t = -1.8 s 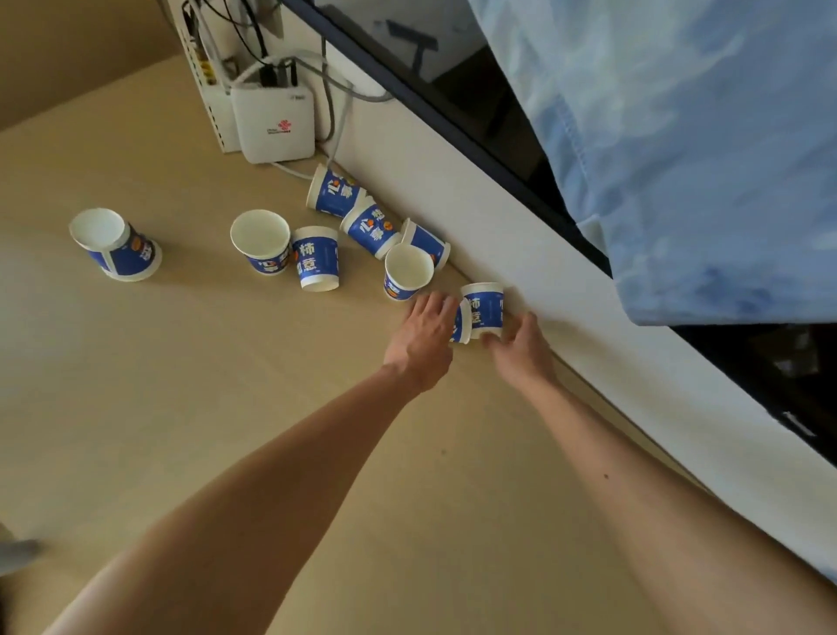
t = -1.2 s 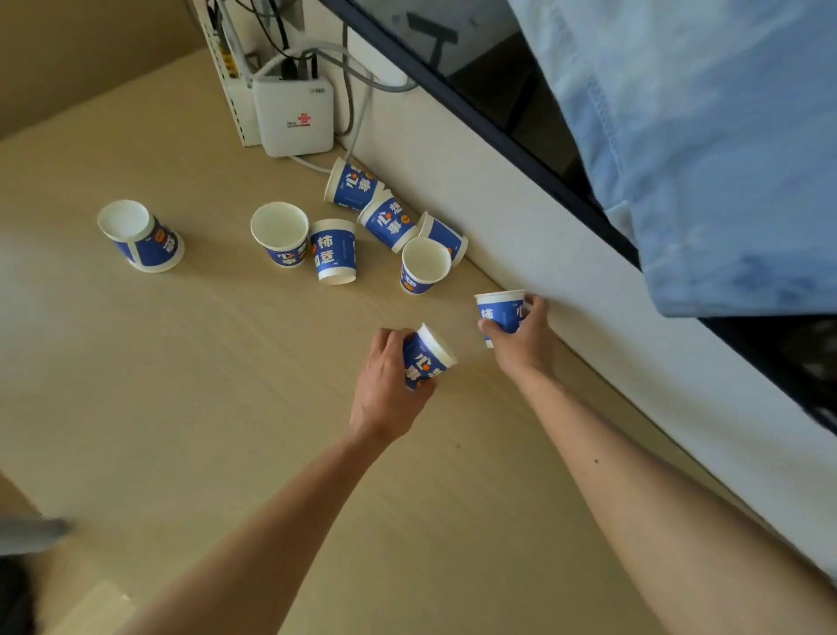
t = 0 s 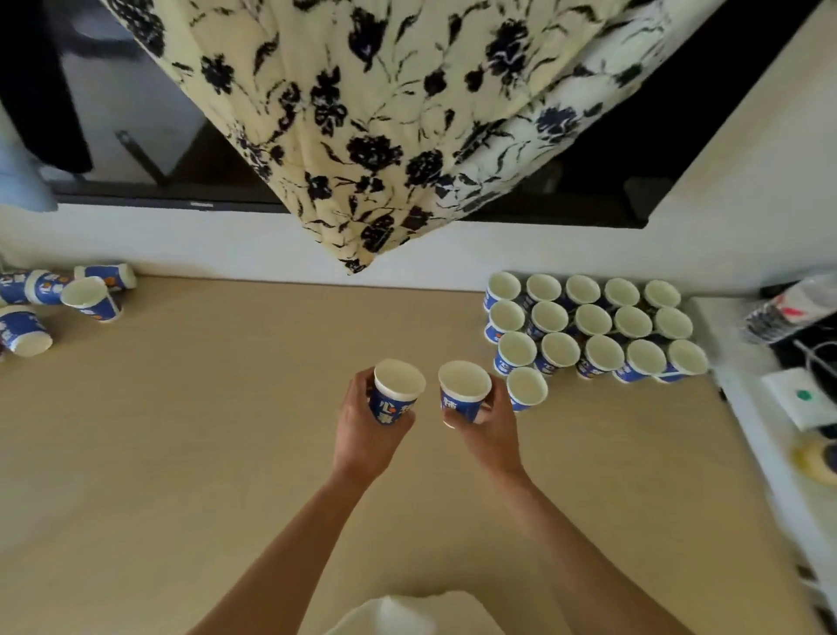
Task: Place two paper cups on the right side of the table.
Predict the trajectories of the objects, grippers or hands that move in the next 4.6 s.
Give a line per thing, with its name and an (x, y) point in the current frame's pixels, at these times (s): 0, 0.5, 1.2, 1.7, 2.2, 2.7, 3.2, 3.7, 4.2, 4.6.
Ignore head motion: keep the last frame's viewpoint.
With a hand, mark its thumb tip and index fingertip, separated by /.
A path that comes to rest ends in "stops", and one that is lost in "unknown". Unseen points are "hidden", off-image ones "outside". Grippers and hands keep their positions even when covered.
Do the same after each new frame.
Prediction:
blue and white paper cup: (463, 390) (600, 406) (576, 393) (575, 391) stops
blue and white paper cup: (395, 390) (530, 422) (532, 423) (531, 426) (606, 413) (637, 398) (618, 393) stops
left hand: (412, 417)/(387, 374) (548, 450)/(525, 406) (546, 450)/(527, 405) (545, 454)/(525, 407) (618, 440)/(595, 396) (616, 451)/(598, 403) (579, 446)/(566, 412) (483, 425)/(464, 396) (185, 422)/(160, 403) outside
right hand: (443, 411)/(470, 379) (577, 422)/(605, 397) (561, 409)/(581, 384) (562, 411)/(587, 381) (621, 428)/(609, 396) (616, 409)/(641, 388) (600, 408)/(629, 383) (539, 460)/(561, 429) (261, 404)/(279, 364) (113, 423)/(124, 381)

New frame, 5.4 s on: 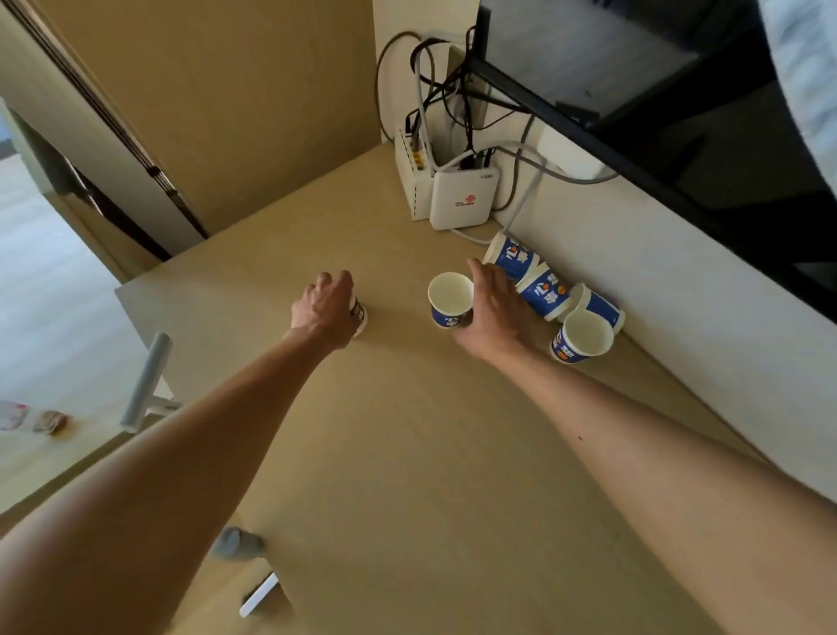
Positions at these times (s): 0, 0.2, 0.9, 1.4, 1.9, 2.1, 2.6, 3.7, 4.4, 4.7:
blue and white paper cup: (451, 300) (444, 299) (725, 564) outside outside outside outside outside stops
blue and white paper cup: (351, 312) (370, 319) (601, 497) outside outside outside outside hidden outside outside
left hand: (356, 311)/(345, 285) (377, 318)/(348, 297) (634, 549)/(598, 504) outside outside unknown
right hand: (452, 331)/(474, 260) (439, 328)/(449, 259) (696, 586)/(755, 543) outside unknown

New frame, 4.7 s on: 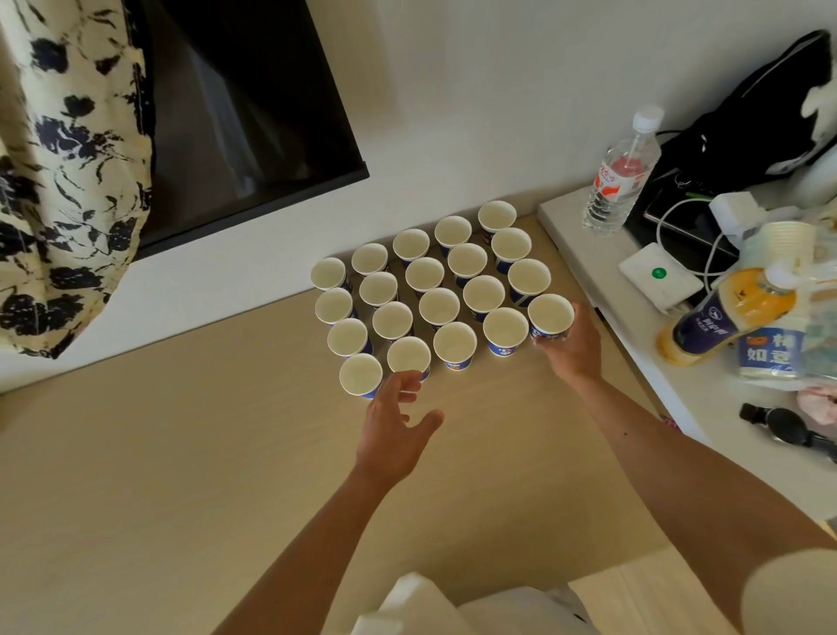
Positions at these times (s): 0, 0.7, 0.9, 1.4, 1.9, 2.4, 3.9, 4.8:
blue and white paper cup: outside outside outside outside outside outside (224, 468) (371, 430)
blue and white paper cup: outside outside outside outside outside outside (183, 481) (302, 477)
left hand: (442, 410)/(423, 377) (298, 441)/(273, 417) (206, 489)/(180, 470) outside outside outside (186, 508)/(160, 473) (319, 504)/(287, 466)
right hand: (532, 340)/(561, 310) (384, 440)/(391, 403) (265, 467)/(275, 413) (65, 529)/(80, 472) outside outside (209, 483)/(248, 434) (366, 452)/(384, 415)

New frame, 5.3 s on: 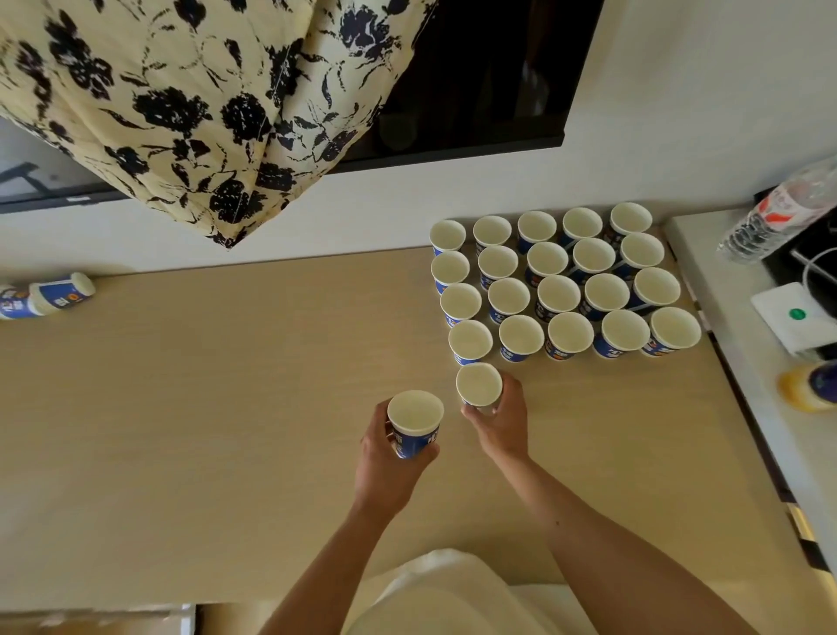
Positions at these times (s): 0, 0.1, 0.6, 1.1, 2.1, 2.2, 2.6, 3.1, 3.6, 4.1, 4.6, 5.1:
blue and white paper cup: (413, 423) (412, 424) (458, 416) (552, 396) (530, 380) stops
blue and white paper cup: (61, 293) (61, 293) (61, 293) (61, 293) (61, 293) (61, 293) (61, 293) (61, 293) (61, 293) (63, 302) (135, 333) (285, 370)
blue and white paper cup: (14, 302) (14, 302) (14, 302) (14, 302) (14, 302) (14, 302) (14, 302) (14, 302) (14, 302) (16, 307) (50, 366) (207, 388)
left hand: (434, 449)/(410, 407) (436, 450)/(411, 406) (473, 446)/(451, 400) (541, 446)/(518, 378) (456, 456)/(441, 418) (434, 451)/(415, 416) (286, 449)/(264, 422) (50, 425)/(30, 412) outside (34, 299)/(5, 321) (64, 367)/(41, 365) (230, 403)/(198, 376)
right hand: (463, 406)/(487, 375) (463, 405)/(486, 374) (498, 436)/(501, 413) (536, 419)/(553, 381) (530, 431)/(557, 396) (529, 458)/(555, 423) (399, 441)/(407, 403) (133, 396)/(118, 360) (54, 332)/(34, 290) (65, 312)/(55, 290) (118, 352)/(131, 312) (258, 391)/(294, 345)

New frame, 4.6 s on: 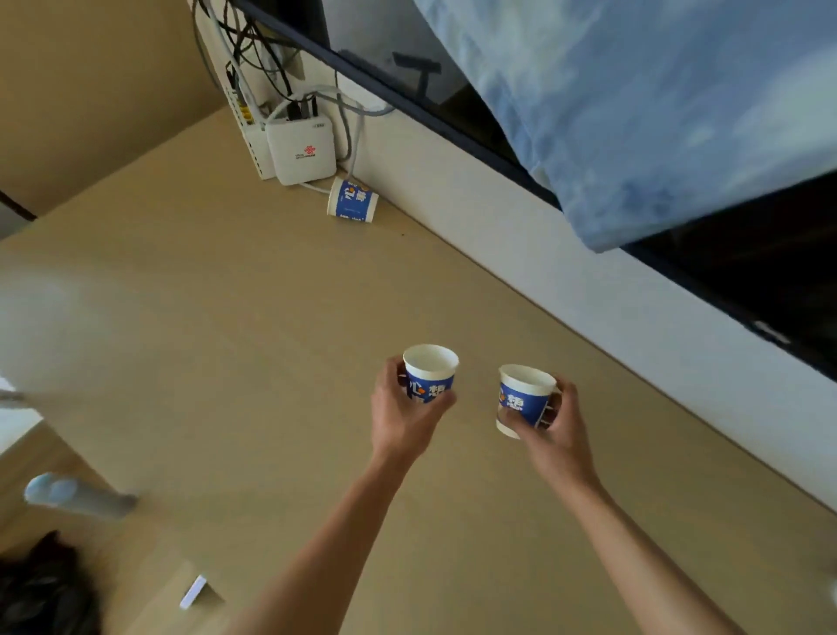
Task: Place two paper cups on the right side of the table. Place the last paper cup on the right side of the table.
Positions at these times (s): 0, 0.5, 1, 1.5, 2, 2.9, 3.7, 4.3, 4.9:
blue and white paper cup: (523, 399) outside outside outside outside outside stops
blue and white paper cup: (429, 373) outside outside outside outside outside outside outside outside
left hand: (453, 397)/(423, 366) outside outside outside outside outside outside outside outside
right hand: (500, 413)/(539, 375) outside outside outside outside outside outside outside outside

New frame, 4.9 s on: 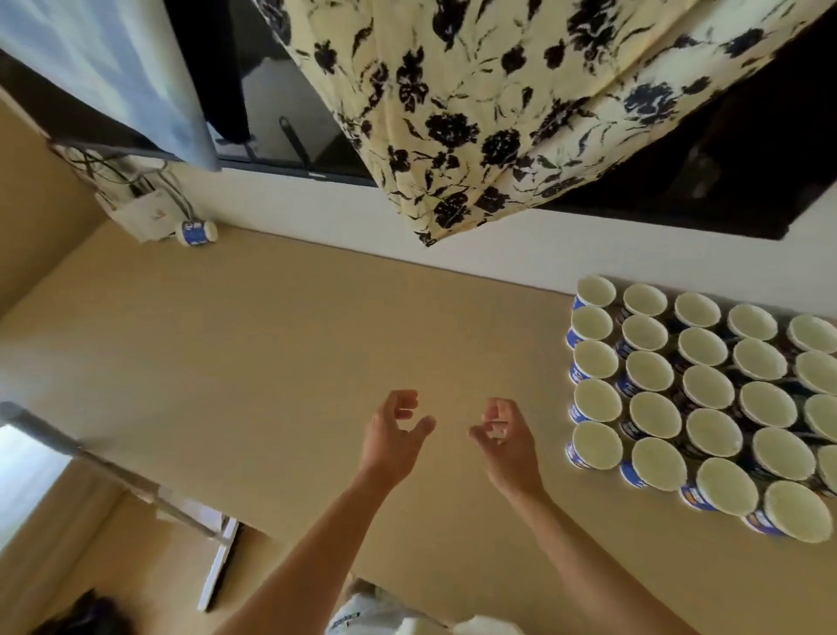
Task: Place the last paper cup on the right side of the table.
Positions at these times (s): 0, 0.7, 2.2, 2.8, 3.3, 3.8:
blue and white paper cup: (196, 233) (196, 233) (270, 283) (473, 383) (753, 552) outside
left hand: (432, 417)/(417, 395) (212, 280)/(208, 285) (265, 284)/(259, 264) (436, 374)/(438, 363) (634, 525)/(644, 529) (720, 542)/(721, 526)
right hand: (472, 431)/(483, 411) (268, 314)/(282, 292) (266, 311)/(270, 266) (444, 405)/(471, 364) (710, 561)/(763, 540) (809, 556)/outside

